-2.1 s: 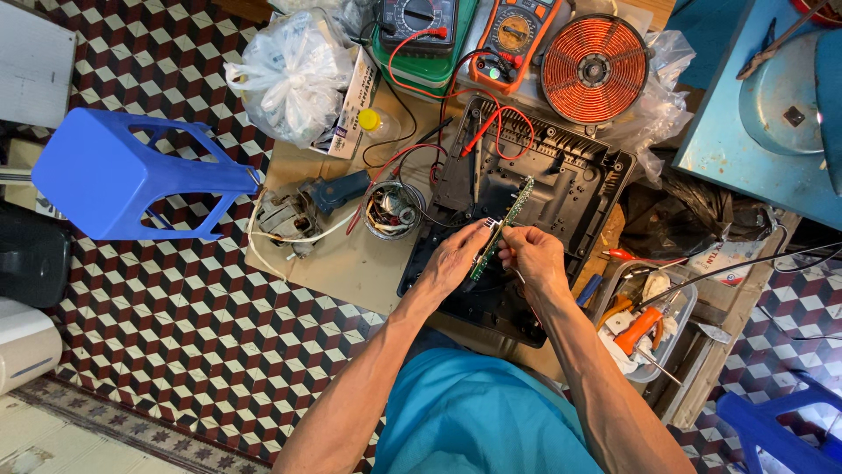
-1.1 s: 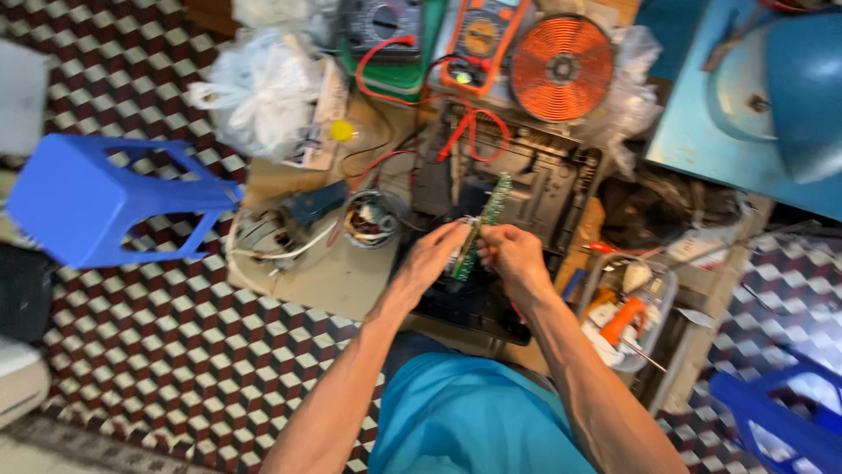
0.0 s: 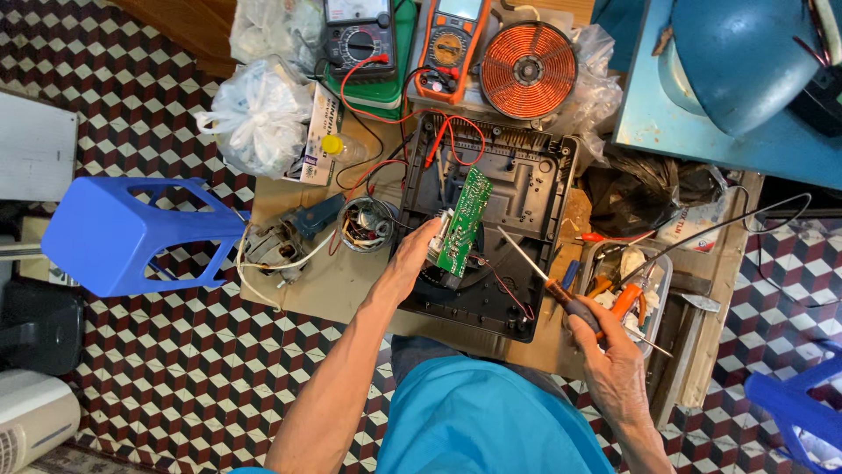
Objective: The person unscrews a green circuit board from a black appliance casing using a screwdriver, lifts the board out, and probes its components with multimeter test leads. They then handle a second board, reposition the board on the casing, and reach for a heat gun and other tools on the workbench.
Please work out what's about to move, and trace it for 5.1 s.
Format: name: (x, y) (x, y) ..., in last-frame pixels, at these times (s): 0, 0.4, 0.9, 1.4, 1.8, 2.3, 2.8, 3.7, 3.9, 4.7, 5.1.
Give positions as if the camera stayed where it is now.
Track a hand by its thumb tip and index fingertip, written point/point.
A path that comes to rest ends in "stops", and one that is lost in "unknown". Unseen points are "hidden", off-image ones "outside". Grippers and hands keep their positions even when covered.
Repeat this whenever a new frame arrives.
green and yellow circuit board: (463, 221) (464, 221) (464, 221) (465, 222) (465, 223) (465, 222) (467, 222) (467, 223) (469, 222) (480, 225) (481, 227)
orange and black screwdriver: (553, 286) (536, 249) (533, 247) (533, 249) (534, 248) (537, 251) (540, 247) (541, 249) (548, 243) (559, 240) (578, 245)
aluminium heat sink: (439, 234) (443, 233) (442, 236) (443, 236) (443, 235) (442, 235) (447, 234) (447, 235) (449, 235) (467, 242) (471, 247)
left hand: (433, 223)/(444, 219) (436, 221)/(443, 218) (435, 225)/(443, 221) (434, 225)/(441, 222) (434, 225)/(441, 222) (434, 225)/(443, 221) (438, 225)/(447, 221) (440, 224)/(448, 220) (442, 226)/(449, 221) (459, 231)/(465, 223) (464, 236)/(470, 229)
right hand: (572, 322)/(576, 300) (561, 260)/(555, 255) (561, 258)/(555, 253) (559, 260)/(553, 256) (562, 260)/(556, 255) (571, 258)/(559, 261) (575, 253)/(563, 256) (576, 256)/(564, 259) (591, 237)/(575, 255) (543, 239)/(545, 232) (540, 240)/(547, 237)

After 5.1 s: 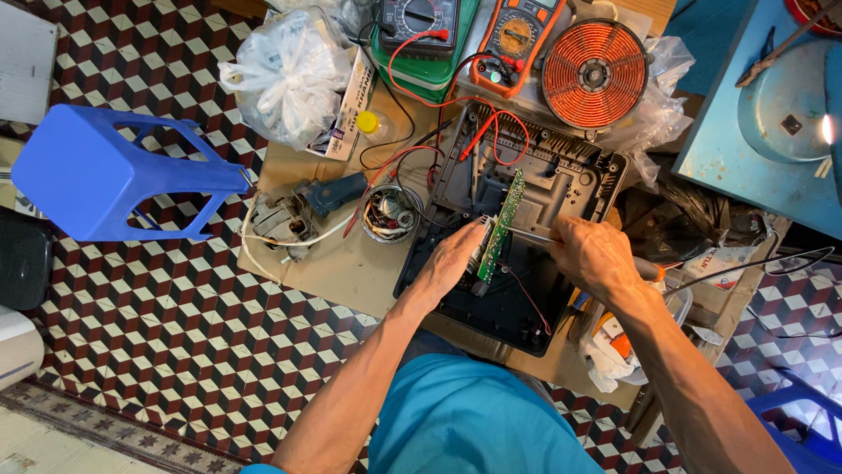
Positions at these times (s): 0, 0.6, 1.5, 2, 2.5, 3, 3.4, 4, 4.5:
green and yellow circuit board: (501, 225) (500, 227) (502, 226) (505, 225) (494, 224) (488, 206) stops
orange and black screwdriver: (592, 255) (581, 249) (577, 267) (531, 272) (550, 253) (493, 320) (445, 304) (565, 347) (620, 321)
aluminium heat sink: (482, 240) (478, 240) (480, 240) (484, 239) (463, 224) (378, 241) (363, 262) (395, 248) (365, 230)
left hand: (477, 229)/(481, 220) (481, 229)/(485, 222) (483, 227)/(488, 222) (486, 228)/(489, 222) (459, 213)/(464, 206) (365, 234)/(390, 227) (352, 251)/(380, 241) (386, 226)/(416, 223) (354, 214)/(369, 210)
right hand: (553, 244)/(560, 241) (543, 244)/(550, 240) (533, 244)/(541, 242) (516, 224)/(516, 239) (526, 231)/(529, 231) (470, 293)/(472, 296) (438, 266)/(440, 273) (575, 265)/(560, 280) (628, 259)/(609, 268)

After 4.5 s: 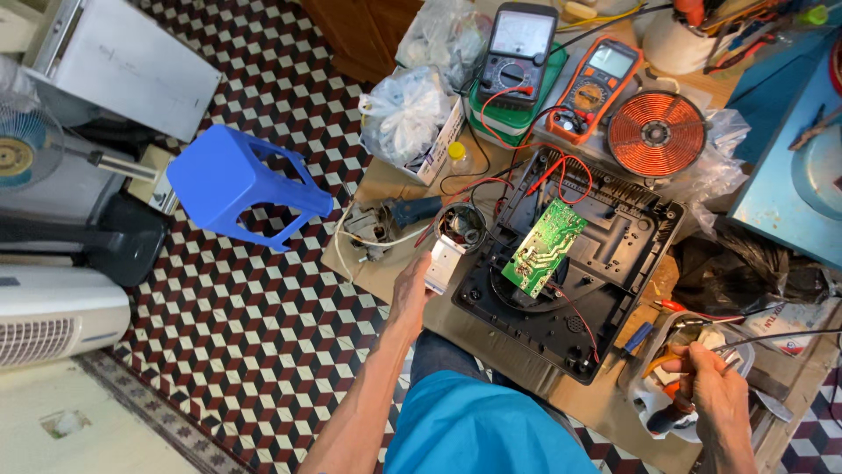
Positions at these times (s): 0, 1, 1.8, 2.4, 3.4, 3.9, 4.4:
green and yellow circuit board: (543, 248) (543, 248) (538, 255) (638, 298) (725, 391) (779, 403) (729, 330)
orange and black screwdriver: (687, 390) outside (672, 335) (662, 366) stops
aluminium heat sink: (443, 263) (481, 257) stops
left hand: (427, 256)/(439, 256) (534, 318)/(524, 299) (498, 281)/(495, 280) (558, 320)/(560, 310) (617, 413)/(630, 325) (636, 421)/(659, 323) (625, 360)/(634, 286)
right hand: (699, 347)/(677, 355) outside (643, 391)/(642, 355) (648, 319)/(617, 298) (724, 411)/(706, 331) (747, 426)/(744, 335) (720, 357)/(698, 322)

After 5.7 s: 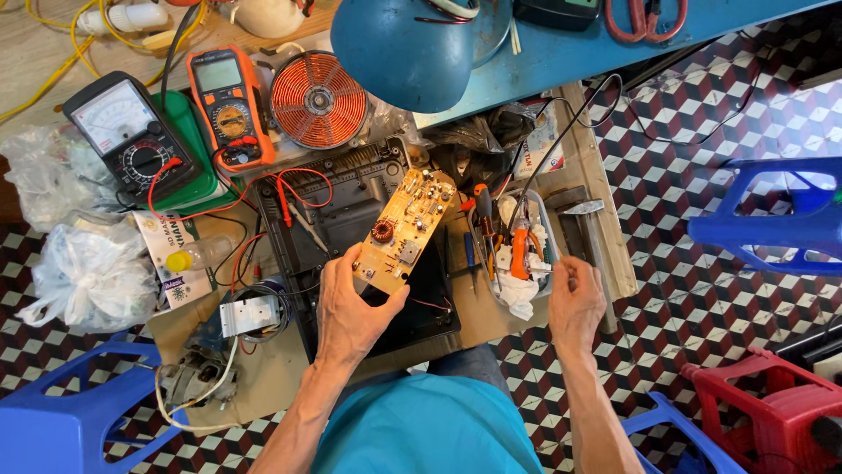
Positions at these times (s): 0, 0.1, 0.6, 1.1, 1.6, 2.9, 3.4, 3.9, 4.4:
green and yellow circuit board: (404, 230) (406, 229) (419, 224) (430, 219) (440, 219) (455, 219) (457, 219) (444, 229) (437, 218)
crumpled white tissue: (510, 211) (510, 211) (510, 211) (510, 211) (474, 240) (482, 222) (486, 221) (462, 227) (480, 215)
left hand: (404, 293)/(361, 246) (404, 293)/(361, 244) (414, 288)/(370, 236) (419, 285)/(377, 229) (432, 285)/(390, 231) (451, 280)/(407, 228) (447, 278)/(413, 239) (419, 254)/(435, 255) (423, 244)/(433, 251)
right hand: (554, 265)/(559, 260) (554, 245)/(556, 234) (552, 231)/(552, 222) (555, 224)/(558, 221) (480, 251)/(486, 234) (472, 234)/(466, 226) (481, 228)/(474, 222) (456, 235)/(456, 218) (477, 219)/(483, 217)

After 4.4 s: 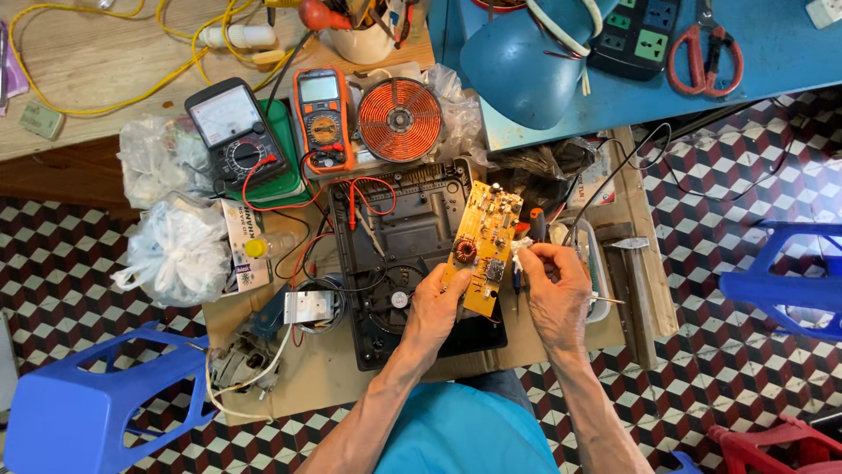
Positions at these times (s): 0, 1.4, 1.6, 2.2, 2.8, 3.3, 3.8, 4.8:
crumpled white tissue: (521, 250) (503, 252) (504, 251) (506, 253) (508, 257) (508, 256) (499, 262) (509, 265)
right hand: (520, 254)/(526, 252) (508, 267)/(511, 252) (503, 268)/(504, 259) (510, 258)/(511, 253) (508, 270)/(509, 266) (507, 270)/(509, 265) (502, 263)/(507, 263) (510, 274)/(514, 273)

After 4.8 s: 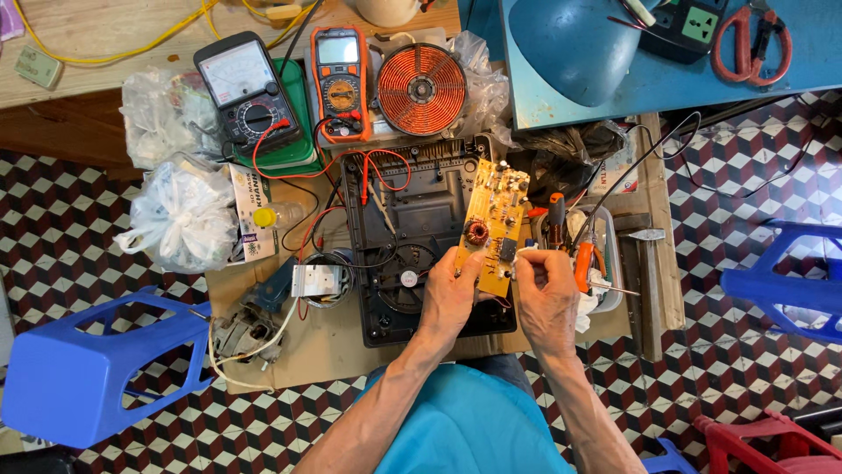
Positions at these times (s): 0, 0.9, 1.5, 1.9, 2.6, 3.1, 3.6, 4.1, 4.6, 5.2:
green and yellow circuit board: (493, 226) (522, 274) (479, 261) (475, 257) (477, 255) (475, 243) (495, 260) (494, 268) stops
crumpled white tissue: (528, 252) (575, 228) stops
left hand: (477, 254)/(485, 258) (476, 293)/(495, 299) (445, 258)/(463, 262) (444, 252)/(458, 260) (446, 242)/(463, 256) (429, 233)/(440, 226) (444, 234)/(441, 222) (461, 253)/(435, 214) (456, 251)/(431, 221) (444, 248)/(430, 217)
right hand: (521, 260)/(526, 260) (579, 237)/(544, 209) (496, 205)/(512, 222) (484, 194)/(508, 222) (492, 191)/(510, 225) (528, 205)/(520, 232) (553, 268)/(549, 256) (552, 281)/(547, 270) (553, 287)/(549, 276) (550, 288)/(544, 277)

